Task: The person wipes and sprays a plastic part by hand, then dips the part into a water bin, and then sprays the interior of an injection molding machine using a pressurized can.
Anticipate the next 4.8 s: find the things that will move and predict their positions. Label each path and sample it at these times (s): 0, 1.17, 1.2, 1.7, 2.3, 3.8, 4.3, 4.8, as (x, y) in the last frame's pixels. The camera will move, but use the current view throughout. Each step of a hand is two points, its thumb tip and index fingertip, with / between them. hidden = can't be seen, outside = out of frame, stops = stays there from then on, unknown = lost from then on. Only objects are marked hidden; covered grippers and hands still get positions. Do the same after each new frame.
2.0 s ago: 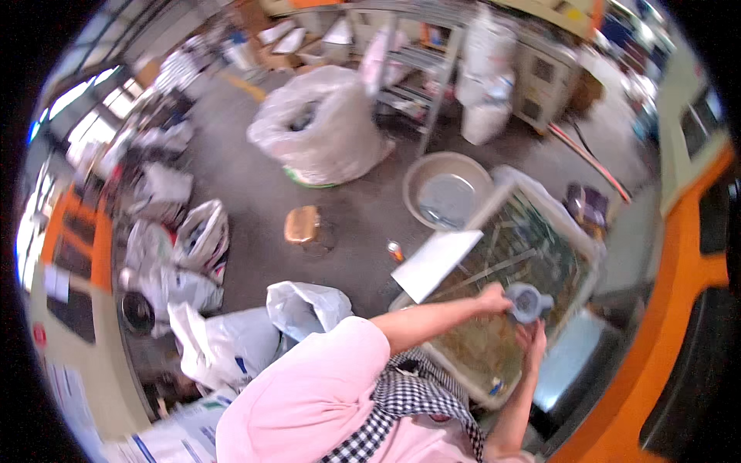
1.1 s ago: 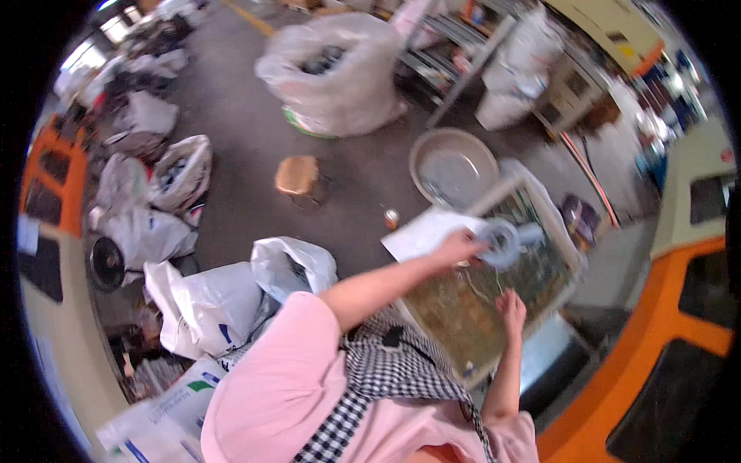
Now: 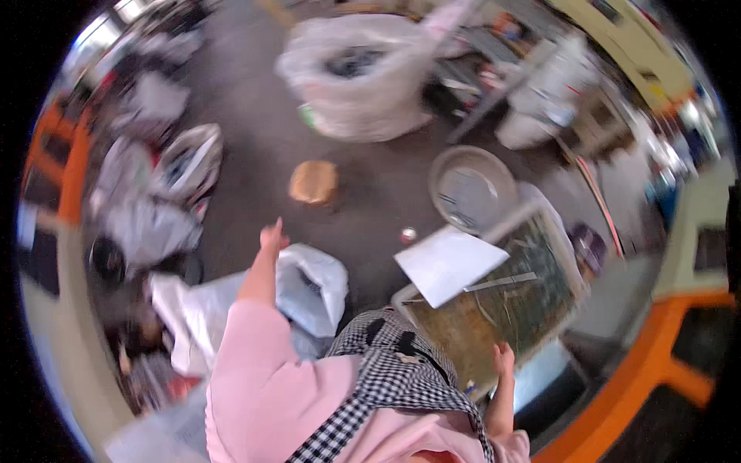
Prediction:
orange sliding machine door with windows: (671, 394) hidden hidden outside hidden (680, 408) (689, 383) (691, 379)
left hand: (285, 219)/(284, 227) (417, 289)/(415, 288) (413, 290)/(412, 288) (558, 369)/(555, 365) outside (648, 406)/(650, 402) (654, 384)/(654, 381) (656, 385)/(658, 373)
right hand: (492, 344)/(498, 342) outside outside outside outside outside outside outside

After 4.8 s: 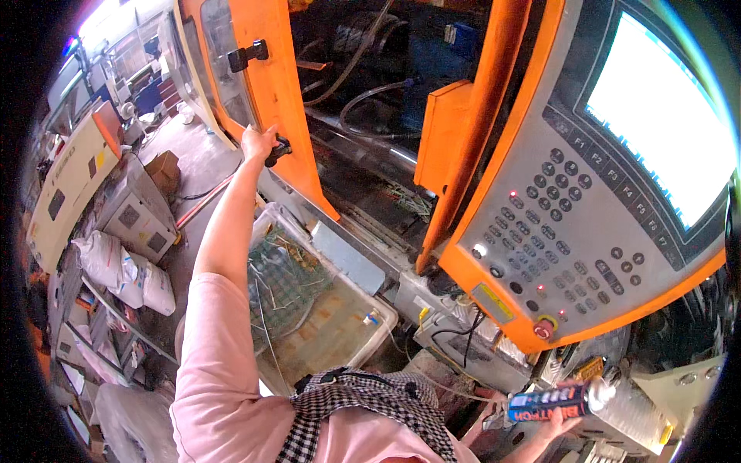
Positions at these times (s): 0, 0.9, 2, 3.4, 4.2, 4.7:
dark blue aerosol spray can: (556, 403) (296, 270) (309, 223) (297, 230) (345, 109) (339, 56)
left hand: (276, 128)/(265, 133) (310, 313)/(303, 270) (303, 269)/(287, 235) (306, 291)/(280, 244) (271, 134)/(256, 127) (269, 142)/(259, 144)
right hand: (554, 404)/(581, 384) (300, 265)/(333, 231) (332, 227)/(360, 180) (308, 234)/(332, 181) (338, 91)/(359, 66) (325, 35)/(344, 11)

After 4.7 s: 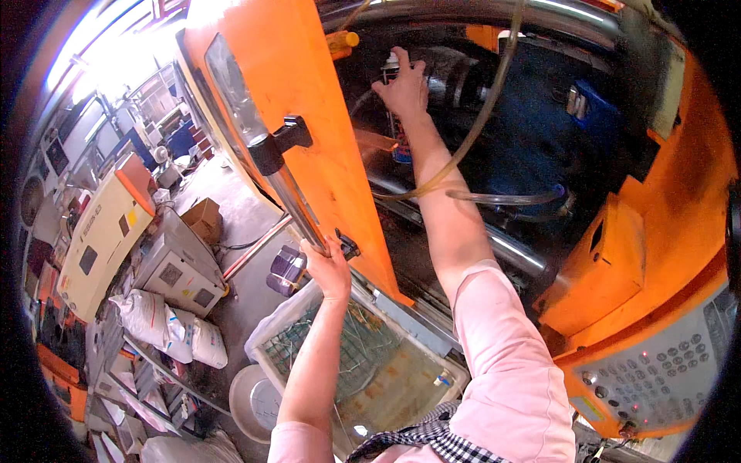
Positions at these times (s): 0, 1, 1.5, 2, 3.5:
dark blue aerosol spray can: (399, 113) (401, 105) (401, 105) (396, 103) (400, 193)
right hand: (376, 85)/(396, 50) (371, 81)/(386, 49) (371, 79)/(387, 46) (379, 73)/(392, 46) (384, 169)/(402, 138)

